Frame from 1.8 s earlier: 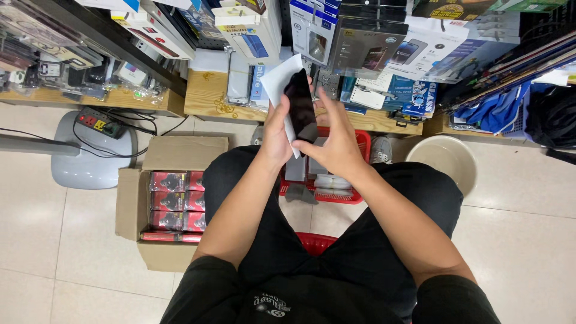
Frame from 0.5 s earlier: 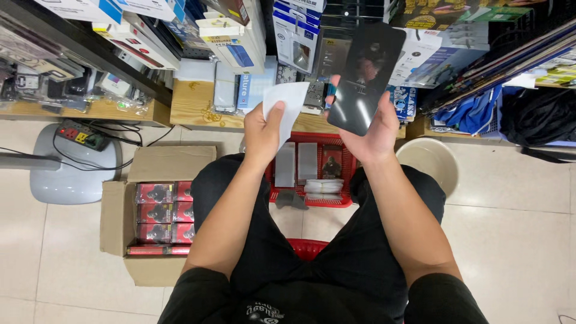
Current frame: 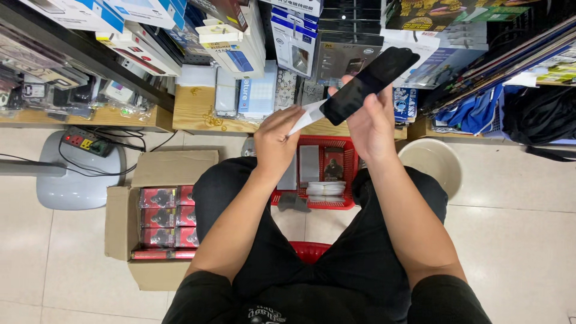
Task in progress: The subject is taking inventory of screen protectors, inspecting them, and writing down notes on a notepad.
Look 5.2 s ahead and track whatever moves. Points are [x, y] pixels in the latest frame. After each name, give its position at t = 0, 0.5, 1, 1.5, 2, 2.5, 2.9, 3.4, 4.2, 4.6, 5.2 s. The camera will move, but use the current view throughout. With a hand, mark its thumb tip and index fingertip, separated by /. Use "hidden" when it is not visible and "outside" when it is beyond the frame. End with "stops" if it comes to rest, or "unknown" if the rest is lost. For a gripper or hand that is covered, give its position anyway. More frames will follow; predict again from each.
black glass screen protector: [370, 85] [361, 91] [351, 97] hidden hidden hidden hidden hidden hidden hidden hidden
white paper sleeve: [304, 119] [314, 128] [321, 131] [307, 130] [296, 157] [288, 175] stops
black glass screen protector: hidden hidden hidden hidden hidden hidden hidden hidden [294, 90] [297, 107] [402, 134]
white paper sleeve: [310, 164] [310, 164] [310, 164] [310, 164] [310, 164] [310, 164] [316, 170] [307, 101] [298, 133] [291, 155] [336, 211]
left hand: [300, 120]/[305, 110] [318, 126]/[319, 117] [319, 131]/[314, 138] [299, 113]/[303, 114] [333, 153]/[331, 140] [354, 215]/[346, 197] [347, 209]/[336, 190] [271, 113]/[262, 98] [273, 105]/[316, 105] [274, 120]/[316, 123] [337, 177]/[376, 191]
right hand: [370, 97]/[372, 69] [341, 97]/[401, 69] [346, 105]/[386, 61] [314, 122]/[316, 101] [308, 159]/[309, 156] [304, 171]/[316, 168] [318, 175]/[323, 174] [312, 115]/[311, 109] [298, 162]/[298, 157] [326, 142]/[321, 132] [458, 104]/[418, 84]

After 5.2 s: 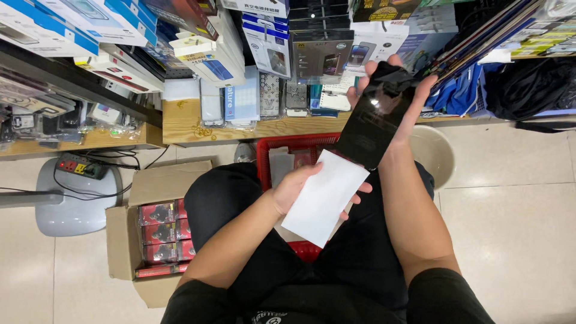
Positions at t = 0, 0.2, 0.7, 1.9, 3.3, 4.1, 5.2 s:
black glass screen protector: [378, 115] [329, 145] [292, 148] [260, 132] [256, 132] [277, 140] [256, 129]
white paper sleeve: [325, 198] [313, 199] [286, 169] [251, 147] [255, 155] [291, 184] [253, 137]
left hand: [321, 164]/[362, 174] [308, 143]/[350, 156] [273, 130]/[302, 124] [229, 107]/[258, 86] [224, 110]/[244, 86] [244, 113]/[269, 99] [211, 105]/[238, 85]
right hand: [427, 79]/[386, 65] [370, 99]/[331, 91] [318, 136]/[301, 93] [266, 212]/[249, 178] [266, 205]/[247, 170] [292, 160]/[285, 118] [289, 167]/[274, 135]

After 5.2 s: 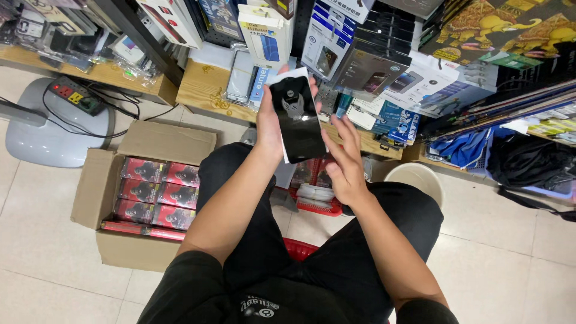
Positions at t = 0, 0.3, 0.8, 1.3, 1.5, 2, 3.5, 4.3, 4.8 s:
white paper sleeve: [284, 175] [284, 175] [284, 175] [284, 175] [284, 175] [284, 175] [284, 175] [284, 175] [284, 157]
black glass screen protector: [298, 118] [281, 108] [287, 114] [319, 134] [331, 152] [333, 150] [400, 125] hidden hidden
white paper sleeve: [284, 124] [270, 121] [278, 125] [305, 135] [318, 149] [327, 131] [342, 147] [315, 127] [293, 178]
left hand: [265, 80]/[296, 70] [243, 75]/[264, 63] [250, 86]/[269, 73] [299, 97]/[305, 87] [322, 113]/[333, 101] [334, 133]/[335, 110] [348, 146]/[354, 139] [301, 103]/[300, 99] [283, 165]/[274, 161]
right hand: [330, 164]/[322, 129] [309, 167]/[305, 136] [317, 157]/[318, 126] [317, 167]/[309, 136] [325, 153]/[323, 126] [324, 150]/[356, 105] [416, 119]/[439, 103] [316, 130]/[317, 133] [295, 175]/[300, 176]

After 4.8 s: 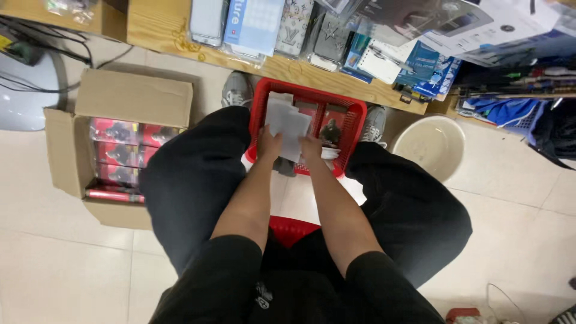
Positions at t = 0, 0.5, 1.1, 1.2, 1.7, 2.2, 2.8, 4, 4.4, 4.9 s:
stack of white sleeved screen protectors: [283, 126] [286, 129] [277, 147] [278, 159] [227, 268] [294, 285] outside [288, 310] [300, 302] outside
red and black gorilla box: [280, 99] [281, 119] [259, 138] [252, 150] outside outside outside outside outside outside
left hand: [280, 129]/[270, 121] [282, 127]/[270, 125] [261, 139]/[257, 133] [259, 153]/[255, 145] [90, 323]/[57, 282] [228, 323]/[199, 285] outside outside outside outside
right hand: [296, 133]/[302, 132] [287, 134]/[291, 133] [280, 147]/[287, 142] [278, 158]/[284, 149] [252, 271]/[256, 264] [289, 299]/[291, 271] outside/[270, 319] outside/[289, 287] [303, 311]/[303, 286] outside

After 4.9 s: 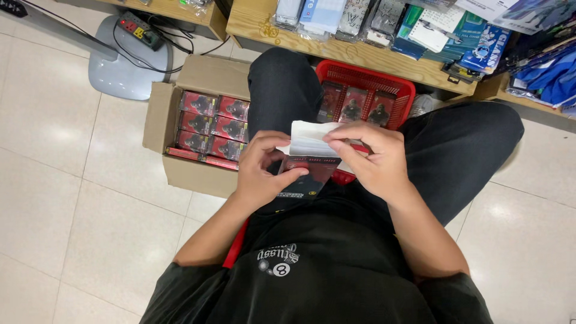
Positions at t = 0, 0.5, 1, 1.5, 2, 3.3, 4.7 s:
stack of white sleeved screen protectors: [314, 142] [310, 153] [308, 161] hidden hidden hidden hidden
red and black gorilla box: [306, 175] [304, 168] [306, 173] [302, 174] [301, 178] [275, 118] [265, 96]
white spiral notepad: [434, 30] [434, 30] [434, 30] [434, 30] [434, 30] [434, 30] [421, 38]
clear grey ballpoint pen: [439, 31] [439, 31] [439, 31] [439, 31] [439, 31] [439, 31] [432, 58]
left hand: [307, 169]/[285, 143] [307, 169]/[293, 149] [303, 179]/[294, 154] [290, 147]/[281, 141] [291, 146]/[296, 140] [260, 92]/[261, 81] [318, 132]/[326, 115]
right hand: [330, 143]/[329, 137] [312, 166]/[307, 142] [313, 174]/[315, 145] [325, 149]/[329, 140] [325, 147]/[320, 140] [349, 93]/[350, 77] [442, 77]/[441, 62]

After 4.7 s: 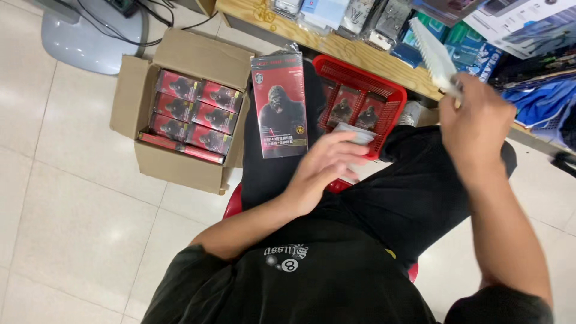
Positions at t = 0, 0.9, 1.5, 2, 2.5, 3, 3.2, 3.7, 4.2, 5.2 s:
white spiral notepad: [434, 56] [379, 152] [373, 168] [374, 177] [376, 184] [379, 184] [379, 184] [378, 183] [379, 188] [378, 183]
clear grey ballpoint pen: [453, 86] [510, 296] [401, 243] [399, 251] [394, 258] [400, 262] [400, 262] [404, 266] [402, 265] [408, 269]
left hand: [338, 156]/[343, 134] [333, 151]/[405, 137] [328, 155]/[380, 152] [323, 162]/[375, 174] [326, 167]/[380, 179] [328, 165]/[383, 178] [327, 164]/[381, 181] [327, 165]/[384, 171] [327, 165]/[384, 183] [327, 169]/[385, 169]
right hand: [453, 102]/[454, 87] outside/[484, 285] [372, 215]/[384, 208] [356, 206]/[365, 207] [355, 209]/[360, 214] [361, 210]/[366, 220] [364, 210]/[368, 221] [368, 209]/[373, 225] [366, 212]/[370, 225] [370, 215]/[373, 224]

